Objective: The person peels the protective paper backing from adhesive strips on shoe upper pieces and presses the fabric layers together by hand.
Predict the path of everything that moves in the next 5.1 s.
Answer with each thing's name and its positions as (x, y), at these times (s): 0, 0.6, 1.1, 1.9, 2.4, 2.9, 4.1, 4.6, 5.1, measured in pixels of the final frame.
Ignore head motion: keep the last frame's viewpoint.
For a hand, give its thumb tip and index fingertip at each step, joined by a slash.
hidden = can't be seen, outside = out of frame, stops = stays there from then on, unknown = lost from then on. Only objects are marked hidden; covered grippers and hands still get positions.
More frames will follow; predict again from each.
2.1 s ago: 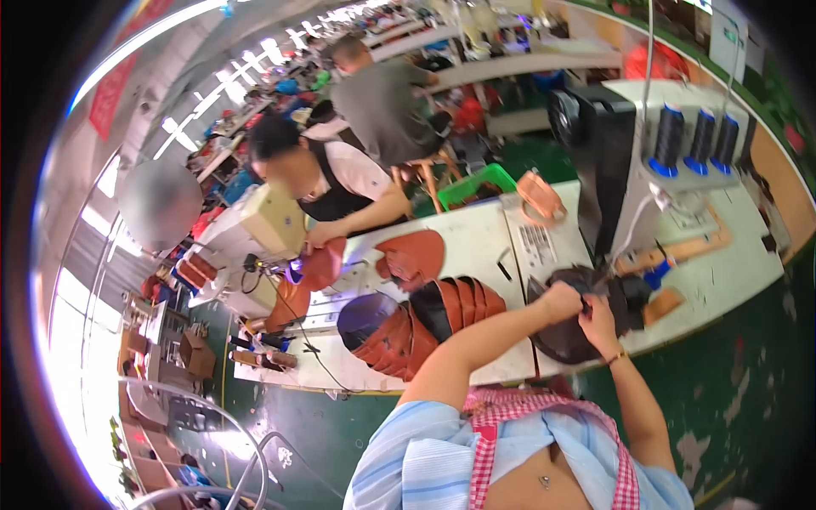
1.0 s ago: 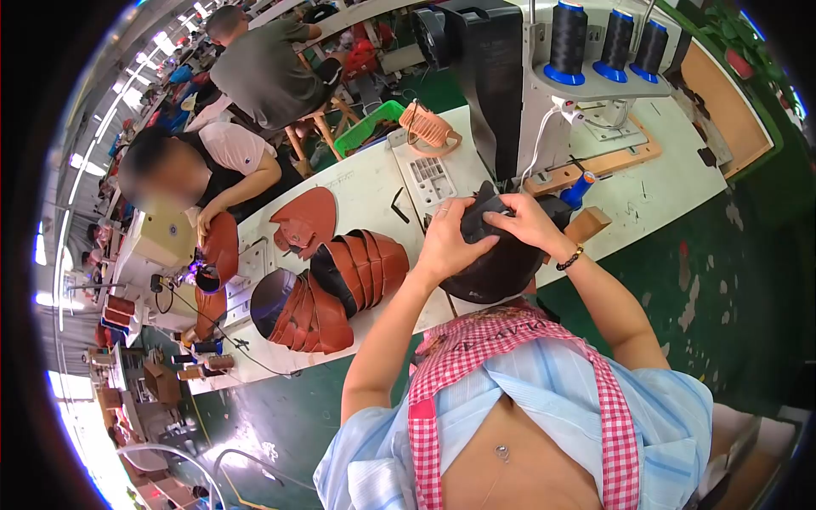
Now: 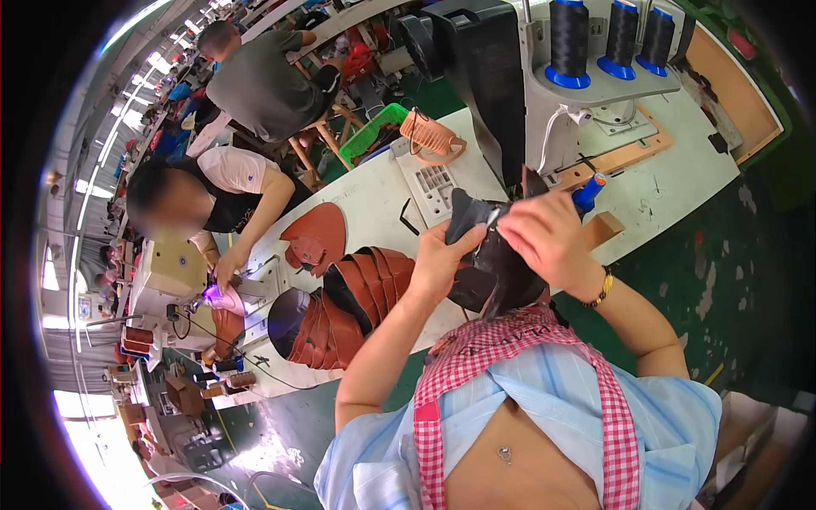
dark leather shoe upper piece: (495, 255) (487, 254) (476, 245) (504, 285) (515, 302) (518, 284) (535, 322) (540, 322) (529, 308)
left hand: (480, 228)/(482, 226) (477, 241)/(480, 235) (465, 236)/(468, 228) (485, 266)/(492, 251) (514, 323)/(520, 295) (519, 301)/(519, 279) (522, 331)/(525, 314) (526, 334)/(528, 315) (524, 321)/(526, 304)
right hand: (507, 233)/(509, 222) (504, 247)/(506, 240) (488, 237)/(488, 230) (516, 269)/(508, 261) (526, 305)/(527, 295) (529, 257)/(532, 251) (530, 321)/(539, 328) (537, 323)/(551, 326) (539, 326)/(543, 306)

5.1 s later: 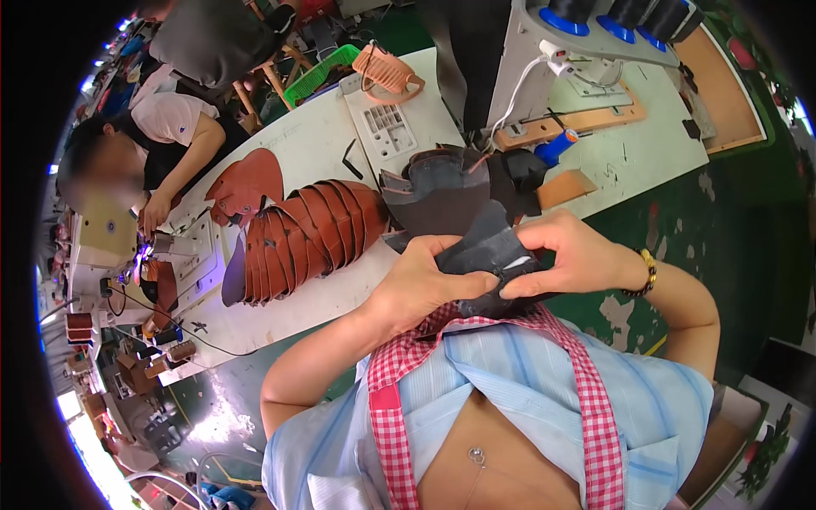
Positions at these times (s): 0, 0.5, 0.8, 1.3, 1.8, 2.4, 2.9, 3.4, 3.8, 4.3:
dark leather shoe upper piece: (500, 268) (501, 273) (505, 270) (507, 275) (501, 267) (509, 270) (524, 269) (517, 271) (427, 168) (353, 144)
dark leather shoe upper piece: (439, 193) (439, 193) (439, 193) (439, 193) (439, 193) (439, 193) (439, 193) (439, 193) (444, 202) (448, 208)
left hand: (494, 284)/(494, 263) (492, 282)/(493, 261) (485, 273)/(489, 256) (487, 275)/(488, 256) (479, 251)/(480, 228) (475, 244)/(470, 254) (484, 280)/(495, 255) (474, 246)/(470, 252) (376, 145)/(385, 140) (428, 186)/(428, 170)
right hand: (512, 291)/(515, 267) (505, 274)/(494, 264) (511, 278)/(496, 264) (508, 281)/(498, 272) (503, 262)/(496, 258) (500, 255)/(479, 247) (524, 217)/(513, 241) (499, 243)/(519, 249) (537, 121)/(524, 107) (459, 195)/(459, 170)

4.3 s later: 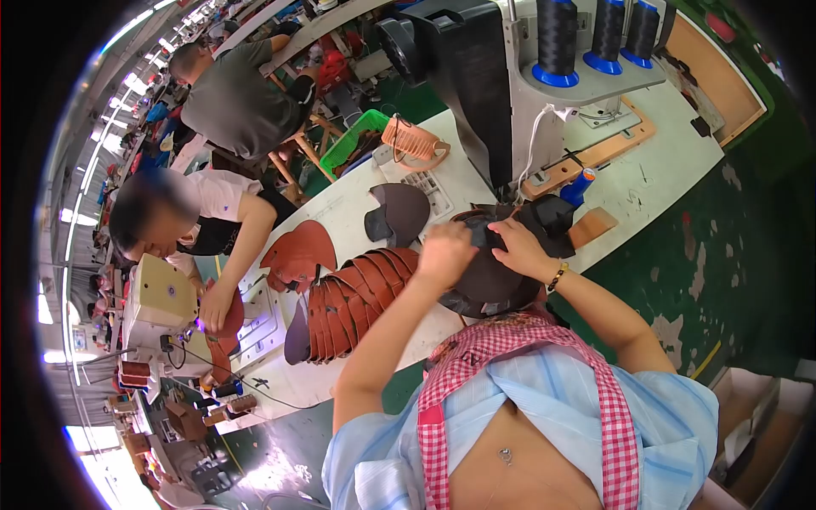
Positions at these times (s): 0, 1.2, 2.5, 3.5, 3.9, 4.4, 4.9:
dark leather shoe upper piece: (488, 265) (508, 288) (492, 274) (483, 268) (482, 265) (488, 261) (512, 293)
left hand: (468, 247)/(465, 232) (476, 255)/(466, 250) (482, 252)/(484, 249) (478, 246)/(475, 239) (470, 247)/(467, 240) (477, 237)/(470, 226) (486, 258)/(494, 247)
right hand: (497, 250)/(493, 227) (504, 271)/(502, 256) (504, 261)/(501, 248) (493, 243)/(489, 235) (491, 244)/(482, 238) (493, 230)/(485, 226) (523, 268)/(521, 261)

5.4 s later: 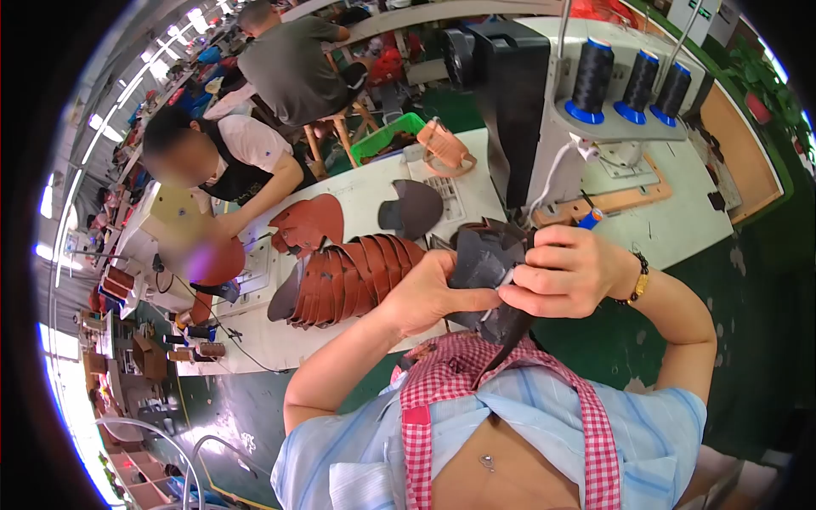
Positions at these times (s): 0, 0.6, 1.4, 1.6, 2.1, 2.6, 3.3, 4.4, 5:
dark leather shoe upper piece: (497, 291) (528, 297) (530, 307) (508, 265) (511, 288) (518, 300) (522, 296) (533, 285) (526, 291)
left hand: (494, 304)/(500, 278) (514, 305)/(519, 281) (511, 311)/(514, 286) (512, 283)/(511, 263) (497, 276)/(496, 266) (510, 286)/(511, 271) (519, 281)/(521, 265) (511, 258)/(508, 244) (506, 249)/(498, 238)
right hand: (530, 291)/(516, 289) (531, 294)/(530, 282) (518, 288)/(523, 276) (515, 251)/(513, 228) (512, 263)/(513, 261) (522, 277)/(509, 268) (532, 270)/(524, 267) (532, 264)/(527, 252) (520, 275)/(506, 262)

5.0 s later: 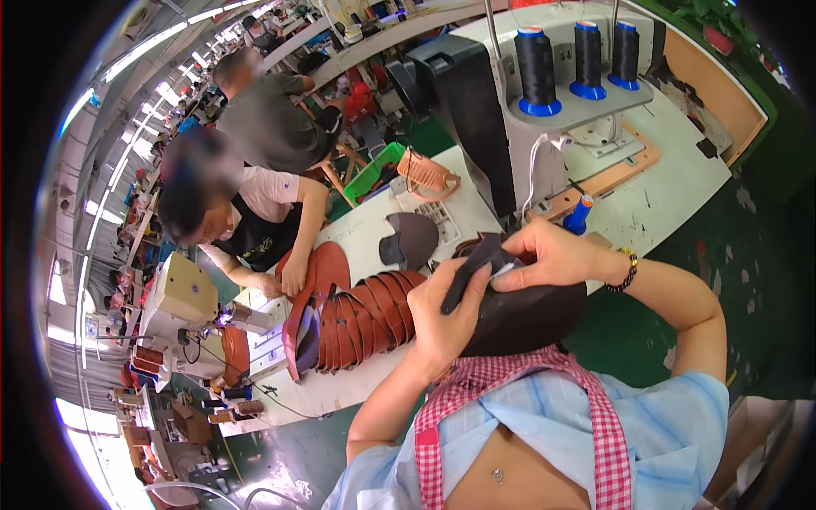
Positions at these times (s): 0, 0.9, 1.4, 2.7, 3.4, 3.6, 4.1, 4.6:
dark leather shoe upper piece: (515, 303) (516, 323) (500, 313) (408, 240) stops
dark leather shoe upper piece: hidden (475, 263) (475, 263) (490, 291) (492, 290) (486, 296) (490, 306) (518, 308)
left hand: (484, 269)/(475, 260) (493, 326)/(495, 300) (473, 294)/(476, 299) (475, 281)/(473, 275) (472, 276)/(468, 270) (478, 275)/(469, 267) (479, 284)/(473, 270) (477, 289)/(491, 273)
right hand: (502, 292)/(489, 281) (512, 270)/(500, 290) (498, 298)/(509, 291) (495, 266)/(493, 243) (495, 285)/(489, 247) (495, 292)/(480, 265) (491, 284)/(497, 274) (515, 303)/(517, 292)

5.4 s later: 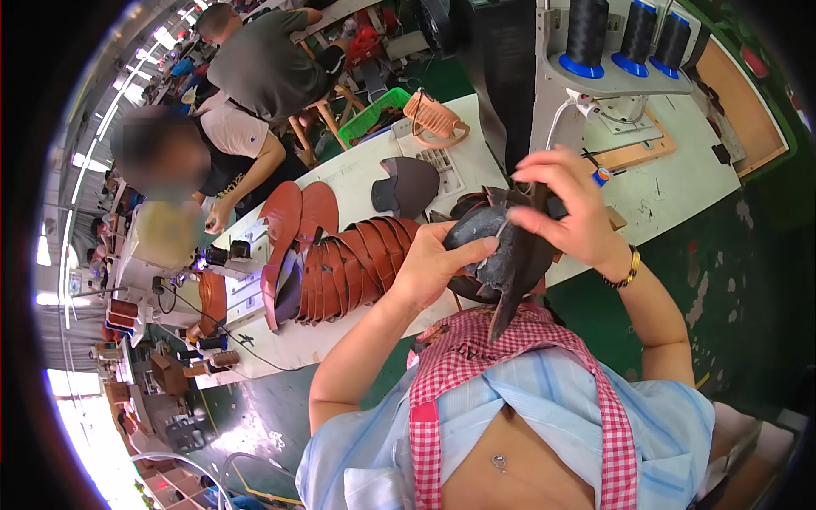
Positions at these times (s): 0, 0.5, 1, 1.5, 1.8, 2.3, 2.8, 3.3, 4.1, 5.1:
dark leather shoe upper piece: (502, 255) (503, 251) (506, 250) (515, 264) (511, 249) (498, 265) (436, 188) (408, 186) stops
dark leather shoe upper piece: hidden hidden hidden hidden hidden hidden (500, 249) (498, 250) (496, 252) (504, 268)
left hand: (492, 244)/(492, 236) (491, 250)/(492, 239) (492, 244)/(494, 236) (496, 246)/(490, 230) (472, 221)/(484, 212) (488, 253)/(493, 248) (394, 172)/(400, 175) (479, 250)/(468, 244) (477, 240)/(476, 214) (481, 231)/(470, 218)
right hand: (518, 201)/(530, 177) (517, 247)/(518, 237) (520, 242)/(519, 232) (526, 244)/(528, 227) (523, 235)/(527, 220) (549, 253)/(511, 224) (524, 176)/(520, 168) (491, 240)/(482, 219) (503, 239)/(482, 215) (500, 244)/(491, 234)

